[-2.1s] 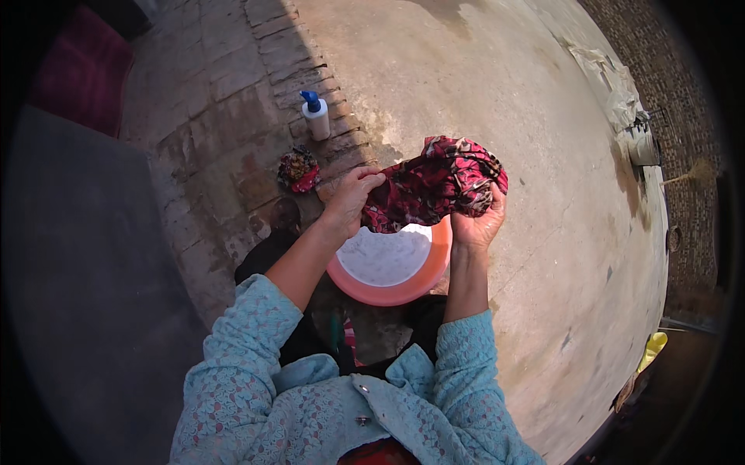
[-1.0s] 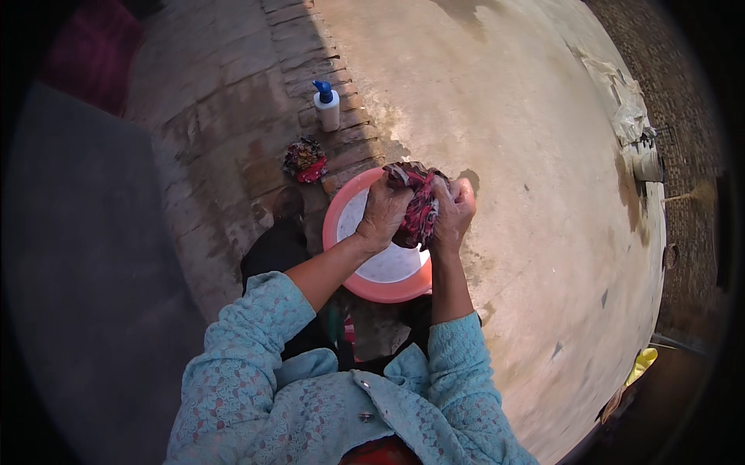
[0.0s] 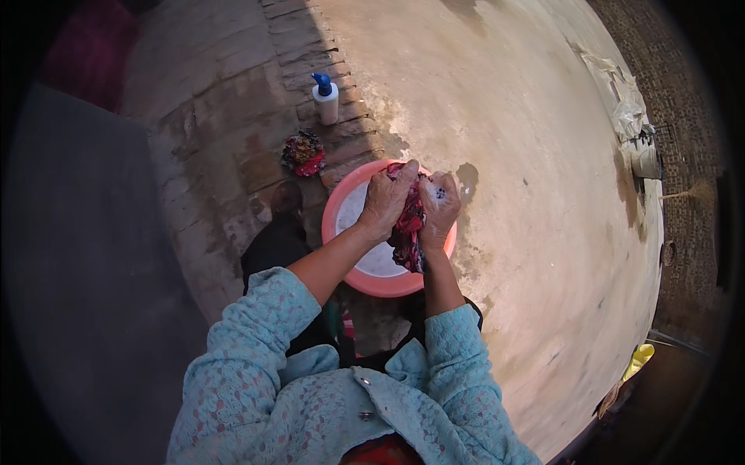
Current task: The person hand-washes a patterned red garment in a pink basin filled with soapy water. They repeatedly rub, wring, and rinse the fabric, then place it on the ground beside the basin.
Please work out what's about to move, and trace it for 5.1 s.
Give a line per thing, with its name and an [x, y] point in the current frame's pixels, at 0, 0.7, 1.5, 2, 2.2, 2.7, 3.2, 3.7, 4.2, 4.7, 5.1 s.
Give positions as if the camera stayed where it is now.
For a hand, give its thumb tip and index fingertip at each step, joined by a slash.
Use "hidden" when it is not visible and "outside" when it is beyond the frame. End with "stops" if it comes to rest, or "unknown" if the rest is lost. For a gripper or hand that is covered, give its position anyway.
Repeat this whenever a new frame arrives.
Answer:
red floral patterned garment: [409, 219] [401, 200] [384, 181] [436, 170] [461, 169] [352, 206] [466, 174] [389, 188] [426, 185] [417, 189] [428, 202]
left hand: [412, 161]/[414, 187] [406, 161]/[409, 189] [351, 111]/[378, 134] [386, 139]/[387, 123] [389, 151]/[388, 141] [408, 227]/[415, 202] [419, 187]/[407, 155] [395, 156]/[417, 148] [425, 177]/[433, 159] [413, 168]/[420, 160] [432, 178]/[437, 180]
right hand: [422, 181]/[430, 186] [374, 214]/[385, 213] [378, 234]/[378, 185] [462, 176]/[455, 160] [504, 182]/[486, 155] [367, 221]/[379, 186] [480, 178]/[480, 161] [393, 219]/[439, 190] [430, 195]/[446, 181] [423, 181]/[431, 174] [456, 172]/[437, 162]

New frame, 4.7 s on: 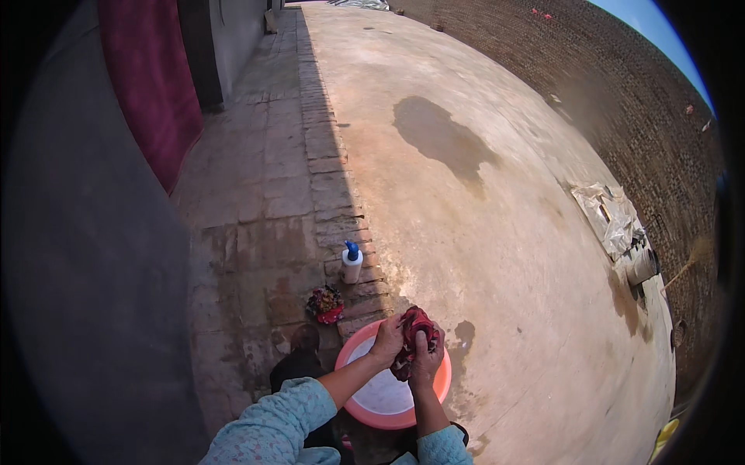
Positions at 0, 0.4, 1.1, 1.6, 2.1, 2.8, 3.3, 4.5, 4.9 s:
red floral patterned garment: [414, 338] [422, 347] [425, 334] [414, 331] [410, 335] [411, 344] [414, 349] [430, 340] [418, 338]
left hand: [413, 322]/[418, 316] [425, 329]/[430, 331] [407, 306]/[437, 323] [418, 322]/[417, 323] [417, 323]/[419, 328] [408, 329]/[417, 332] [420, 335]/[426, 335] [424, 334]/[428, 331] [418, 335]/[418, 336]
right hand: [419, 332]/[425, 327] [445, 325]/[431, 318] [418, 337]/[442, 313] [413, 344]/[417, 341] [408, 347]/[417, 347] [415, 338]/[421, 340] [428, 338]/[431, 339] [449, 331]/[450, 331] [425, 328]/[432, 333]

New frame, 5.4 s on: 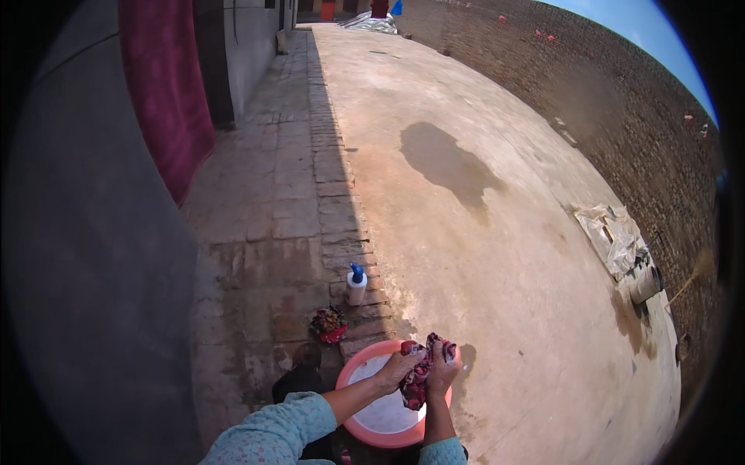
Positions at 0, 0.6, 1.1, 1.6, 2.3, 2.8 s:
red floral patterned garment: [419, 372] [417, 373] [433, 365] [406, 357] [417, 364] [419, 366]
left hand: [422, 351]/[425, 358] [429, 343]/[432, 351] [423, 345]/[434, 358] [411, 349]/[423, 340] [418, 345]/[421, 348] [414, 346]/[419, 353]
right hand: [436, 343]/[438, 349] [443, 346]/[434, 344] [480, 356]/[469, 343] [406, 360]/[418, 350] [429, 352]/[431, 350] [430, 354]/[431, 350]

